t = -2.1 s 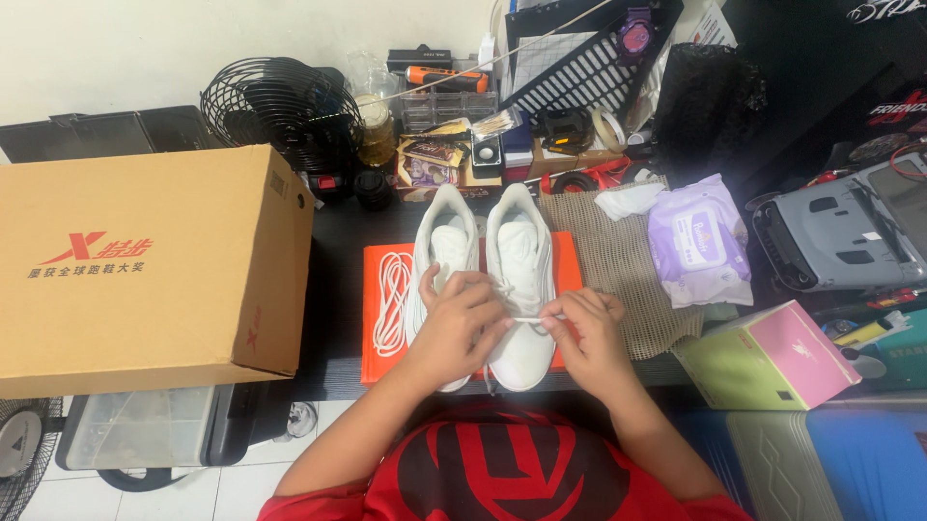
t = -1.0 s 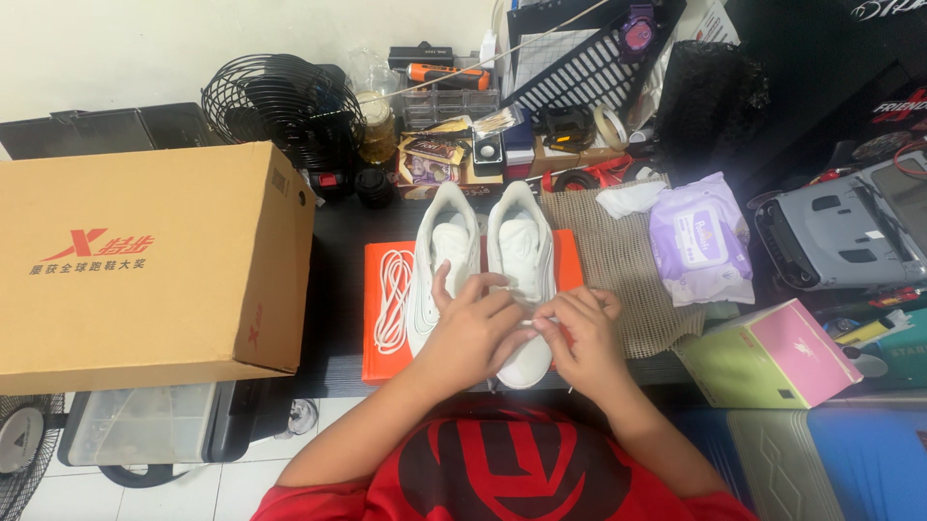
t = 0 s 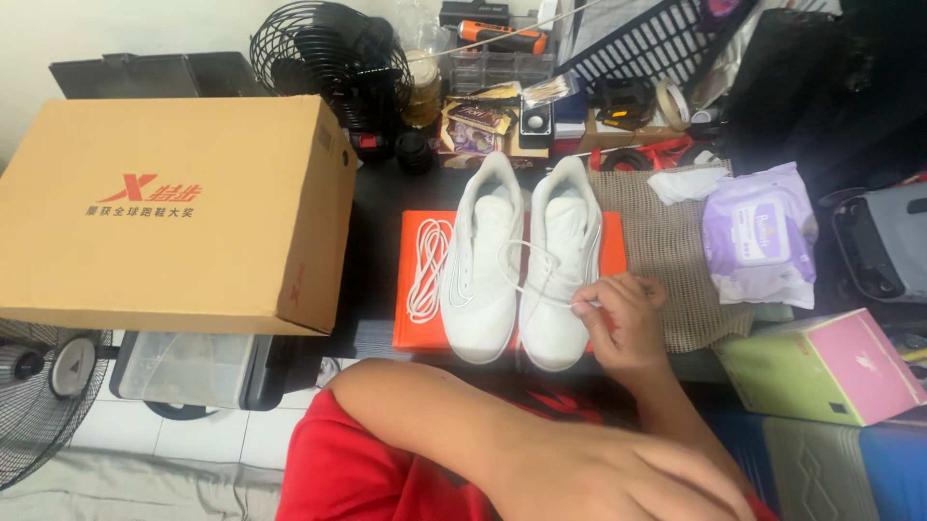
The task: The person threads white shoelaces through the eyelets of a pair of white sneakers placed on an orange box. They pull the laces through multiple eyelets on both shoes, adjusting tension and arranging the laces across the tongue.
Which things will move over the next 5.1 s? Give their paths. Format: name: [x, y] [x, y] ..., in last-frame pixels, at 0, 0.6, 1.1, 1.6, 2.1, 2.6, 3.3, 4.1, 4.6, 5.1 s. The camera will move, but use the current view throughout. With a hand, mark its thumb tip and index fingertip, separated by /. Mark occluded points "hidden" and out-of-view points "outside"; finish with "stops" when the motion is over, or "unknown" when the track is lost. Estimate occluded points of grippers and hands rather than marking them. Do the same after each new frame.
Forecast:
white shoelace: [542, 295] [577, 315] [554, 316] [553, 315] [558, 315] [563, 311] [554, 309] [561, 314] stops
left hand: outside [588, 330]/[582, 297] [551, 324]/[546, 316] [539, 322]/[532, 317] [540, 320]/[534, 314] [553, 319]/[552, 311] [548, 320]/[545, 305] [548, 321]/[544, 314] [554, 327]/[546, 320] [556, 330]/[551, 318]

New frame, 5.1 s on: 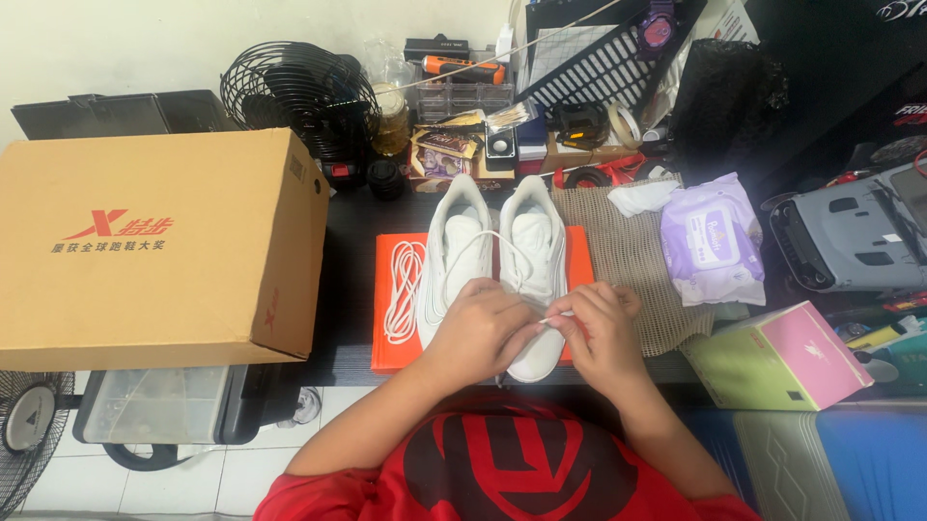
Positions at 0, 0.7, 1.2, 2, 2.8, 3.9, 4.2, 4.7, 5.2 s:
white shoelace: [546, 320] [547, 320] [549, 321] [548, 316] [552, 313] [565, 315] [577, 329] stops
left hand: [541, 332]/[536, 321] [539, 329]/[536, 320] [539, 331]/[538, 319] [532, 326]/[529, 319] [545, 322]/[541, 313] [568, 327]/[555, 330] [536, 288]/[535, 278] [534, 292]/[538, 282] [532, 290]/[549, 282]
right hand: [550, 318]/[555, 317] [553, 318]/[557, 317] [554, 317]/[557, 316] [561, 311]/[564, 312] [560, 307]/[564, 303] [567, 308]/[570, 296] [593, 279]/[603, 279] [566, 283]/[577, 284] [567, 287]/[580, 290]

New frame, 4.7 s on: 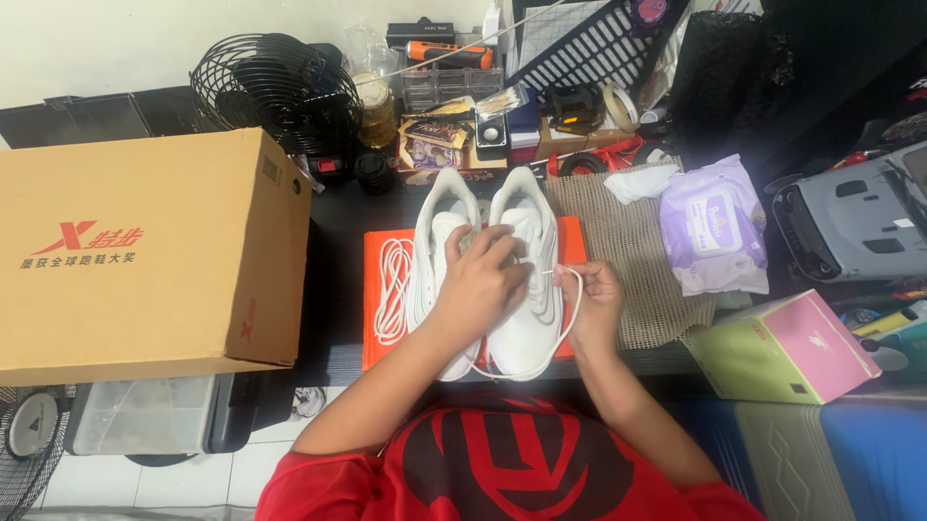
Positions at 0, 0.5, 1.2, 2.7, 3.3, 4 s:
left hand: [523, 284]/[526, 273] [521, 282]/[537, 273] [529, 285]/[537, 272] [527, 275]/[529, 272] [516, 274]/[522, 269] [502, 274]/[495, 272]
right hand: [559, 271]/[570, 272] [559, 276]/[572, 279] [553, 279]/[565, 283] [547, 273]/[557, 273] stops

